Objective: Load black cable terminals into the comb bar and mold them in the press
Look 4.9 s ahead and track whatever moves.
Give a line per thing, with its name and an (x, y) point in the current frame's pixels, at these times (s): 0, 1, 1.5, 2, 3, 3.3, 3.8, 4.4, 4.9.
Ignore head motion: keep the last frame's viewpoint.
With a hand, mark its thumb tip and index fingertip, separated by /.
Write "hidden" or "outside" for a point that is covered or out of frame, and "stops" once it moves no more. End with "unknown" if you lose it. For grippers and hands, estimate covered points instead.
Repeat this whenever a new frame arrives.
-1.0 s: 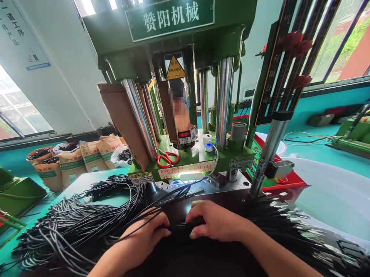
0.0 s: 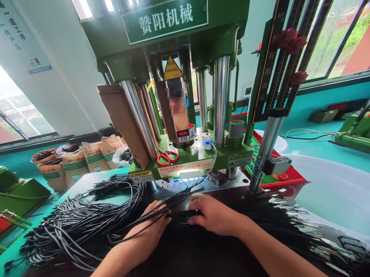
dark metal comb bar: hidden hidden hidden hidden (224, 202) (256, 232) (247, 227) (243, 227) (240, 227)
bunch of black cables with bare metal terminals: (180, 216) (187, 220) (227, 222) (243, 262) (217, 249) (220, 249) (231, 255) stops
left hand: (168, 222)/(174, 213) (166, 230)/(169, 225) (177, 251)/(181, 234) unknown
right hand: (188, 220)/(191, 221) (216, 223)/(212, 221) (309, 212)/(291, 210) (235, 246)/(213, 231) (243, 219)/(232, 214) (260, 234)/(247, 226) (255, 225)/(240, 217) (251, 227)/(236, 218) (249, 231)/(238, 220)

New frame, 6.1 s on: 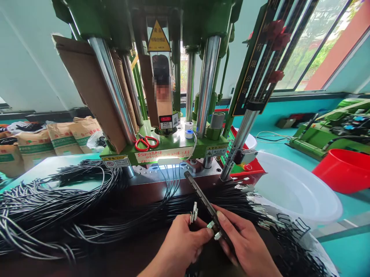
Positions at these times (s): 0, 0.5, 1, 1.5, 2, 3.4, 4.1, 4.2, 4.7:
dark metal comb bar: (212, 214) (211, 216) (215, 215) (216, 216) (214, 217) (212, 221) (210, 223) (213, 223) (214, 225)
bunch of black cables with bare metal terminals: (195, 231) (196, 233) (195, 234) (190, 232) (195, 237) (198, 245) (196, 249) (197, 250) (200, 251)
left hand: (215, 228)/(205, 231) (215, 229)/(206, 231) (210, 223)/(207, 225) (196, 209)/(197, 217) (211, 219)/(207, 230) (202, 226)/(201, 228) (202, 227)/(202, 229) (197, 224)/(196, 221) (198, 221)/(198, 226)
right hand: (218, 213)/(208, 206) (216, 213)/(207, 207) (219, 214)/(211, 206) (221, 215)/(212, 206) (219, 217)/(209, 210) (219, 223)/(209, 218) (218, 227)/(207, 220) (221, 227)/(210, 219) (221, 228)/(212, 222)

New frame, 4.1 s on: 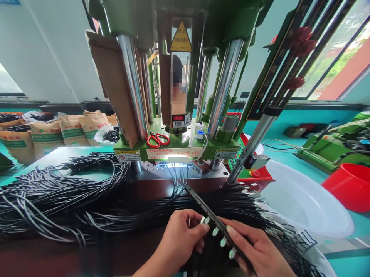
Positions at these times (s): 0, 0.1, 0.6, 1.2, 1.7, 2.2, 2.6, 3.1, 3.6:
dark metal comb bar: (217, 223) (221, 223) (221, 225) (222, 226) (223, 225) (222, 224) (222, 224) (221, 222) (217, 193)
bunch of black cables with bare metal terminals: (203, 246) (204, 247) (206, 249) (208, 250) (208, 251) (209, 247) (209, 248) (209, 246) (209, 214)
left hand: (209, 226)/(209, 228) (205, 222)/(203, 220) (205, 220)/(205, 225) (203, 219)/(205, 225) (194, 243)/(188, 240) (200, 211)/(198, 228) (198, 209)/(195, 226) (198, 208)/(198, 223) unknown
right hand: (226, 227)/(214, 220) (229, 227)/(217, 219) (230, 229)/(218, 223) (231, 228)/(217, 221) (232, 226)/(218, 219) (232, 225)/(219, 221) (232, 229)/(218, 221) (230, 227)/(217, 221) (226, 200)/(226, 204)

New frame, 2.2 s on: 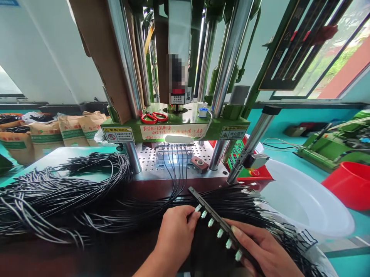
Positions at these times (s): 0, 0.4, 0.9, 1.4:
dark metal comb bar: (221, 224) (222, 225) (220, 223) (217, 193)
bunch of black cables with bare metal terminals: (208, 248) (208, 248) (208, 246) (208, 214)
right hand: (231, 226)/(219, 221) (232, 230)/(218, 221) (230, 227)/(217, 221) (225, 200)/(225, 204)

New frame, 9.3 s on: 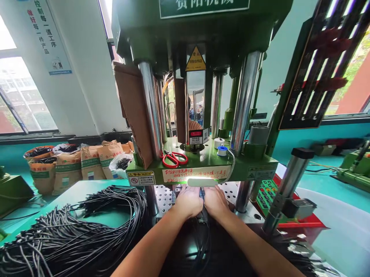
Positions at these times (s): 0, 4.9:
right hand: (204, 193)/(203, 193) (223, 241)/(224, 245)

